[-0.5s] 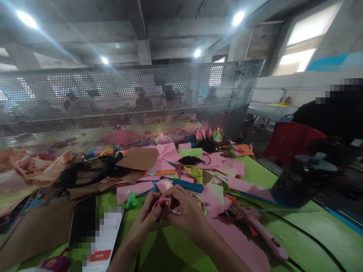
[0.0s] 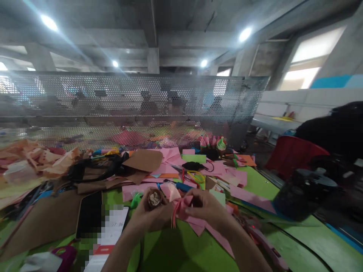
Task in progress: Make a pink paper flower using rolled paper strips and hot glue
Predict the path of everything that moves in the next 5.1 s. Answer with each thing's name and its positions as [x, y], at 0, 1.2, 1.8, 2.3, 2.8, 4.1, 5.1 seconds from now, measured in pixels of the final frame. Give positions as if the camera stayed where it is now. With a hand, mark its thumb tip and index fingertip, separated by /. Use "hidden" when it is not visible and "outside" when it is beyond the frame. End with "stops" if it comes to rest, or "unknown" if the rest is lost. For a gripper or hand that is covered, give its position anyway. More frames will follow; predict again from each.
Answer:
pink rolled paper flower: [180, 207] [175, 244] stops
brown paper cone: [154, 199] [166, 211] [169, 214] [170, 210] stops
pink hot glue gun: [258, 236] [264, 244] [264, 224] [241, 215] [205, 220] [202, 219] [202, 221]
left hand: [167, 205]/[161, 196] [181, 220]/[172, 212] [183, 221]/[177, 213] [183, 218]/[180, 211] [183, 217]/[180, 212] [182, 217]/[180, 211] [179, 213]/[175, 211]
right hand: [184, 212]/[187, 209] [262, 243]/[263, 237] [270, 240]/[268, 233] [234, 230]/[225, 219] [199, 231]/[193, 218] [198, 228]/[192, 223] [199, 228]/[193, 220]

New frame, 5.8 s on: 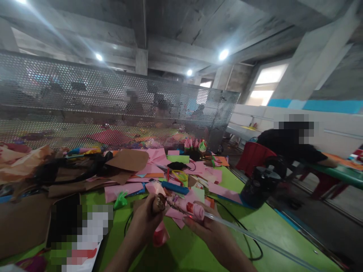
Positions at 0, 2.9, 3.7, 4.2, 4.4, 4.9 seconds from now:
pink rolled paper flower: [160, 236] [159, 191] [169, 192] [167, 198] stops
brown paper cone: [159, 203] [142, 196] [154, 203] [155, 205] [155, 205] hidden
pink hot glue gun: [188, 207] [231, 217] stops
left hand: [164, 210]/[161, 209] [159, 197]/[155, 192] [165, 205]/[159, 198] [166, 207]/[162, 197] [167, 208]/[162, 197] [166, 209]/[163, 201]
right hand: [184, 217]/[179, 209] [160, 197]/[161, 192] [166, 196]/[164, 192] [161, 201]/[162, 199] stops

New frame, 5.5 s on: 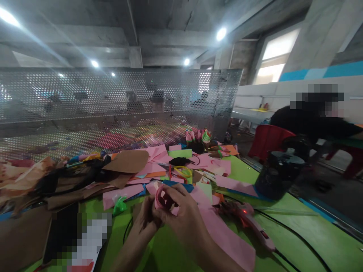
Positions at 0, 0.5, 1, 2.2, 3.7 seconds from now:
pink rolled paper flower: [164, 199] [164, 198] [162, 200] [154, 203] [149, 209]
left hand: [164, 213]/[161, 201] [160, 209]/[160, 200] [159, 204]/[158, 203] [155, 206]/[158, 205] [147, 206]/[154, 205]
right hand: [157, 210]/[156, 197] [158, 209]/[156, 193] [158, 207]/[156, 187] [157, 215]/[156, 218] [163, 211]/[152, 212]

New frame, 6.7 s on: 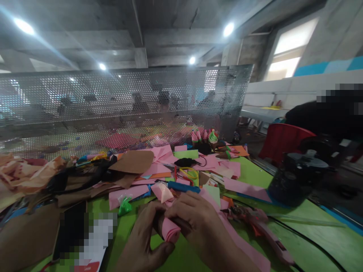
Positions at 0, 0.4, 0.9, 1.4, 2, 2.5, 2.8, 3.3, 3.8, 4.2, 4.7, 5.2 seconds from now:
pink rolled paper flower: [170, 229] [170, 230] [172, 230] [171, 228] [173, 231] [174, 233] [174, 234] [174, 233] [164, 219] [153, 208] [156, 208] [157, 212]
left hand: [174, 240]/[169, 213] [174, 239]/[168, 215] [175, 240]/[169, 219] [175, 234]/[168, 218] [178, 241]/[173, 218] [178, 245]/[173, 211] [178, 244]/[173, 212] [181, 243]/[177, 221] [163, 222]/[165, 213] [149, 205]/[158, 204] [156, 207]/[162, 198] [157, 216]/[158, 208]
right hand: [169, 217]/[167, 223] [169, 216]/[168, 224] [171, 218]/[169, 226] [173, 219]/[170, 224] [169, 216]/[168, 221] [169, 220]/[166, 223] [168, 216]/[168, 220] [174, 226]/[174, 227] [171, 207]/[165, 208] [165, 216]/[161, 216] [163, 220]/[162, 220] [170, 211]/[161, 210]

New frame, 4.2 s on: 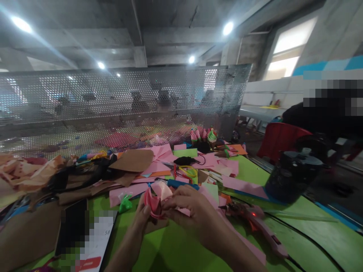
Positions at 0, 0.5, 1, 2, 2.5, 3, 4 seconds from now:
pink rolled paper flower: [153, 204] [156, 204] [157, 208] [157, 214] [161, 217] [157, 213] [155, 214]
left hand: [149, 201]/[158, 201] [156, 204]/[162, 195] [157, 212]/[158, 204] [159, 223]/[156, 201] [161, 223]/[159, 204] [155, 220]/[151, 200] [158, 221]/[151, 200]
right hand: [165, 212]/[160, 212] [163, 215]/[162, 216] [170, 207]/[161, 207] [170, 214]/[171, 217] [168, 207]/[164, 209] [169, 204]/[172, 204] [169, 212]/[165, 212]

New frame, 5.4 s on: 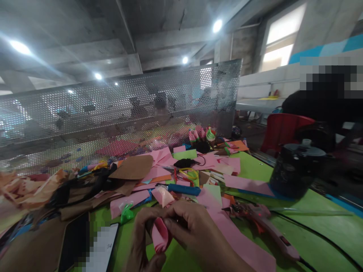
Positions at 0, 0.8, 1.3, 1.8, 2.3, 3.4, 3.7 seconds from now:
pink rolled paper flower: [161, 234] [166, 238] [169, 239] [164, 233] [159, 225] [155, 222] [156, 222]
left hand: [163, 250]/[160, 216] [168, 254]/[163, 216] [171, 252]/[165, 217] [162, 233]/[166, 219] [161, 225]/[161, 213] [156, 210]/[166, 212] [154, 207]/[162, 213]
right hand: [165, 221]/[164, 232] [168, 221]/[168, 230] [168, 224]/[171, 227] [170, 224]/[169, 226] [168, 225]/[163, 222] [160, 228]/[161, 233] [161, 228]/[161, 232]

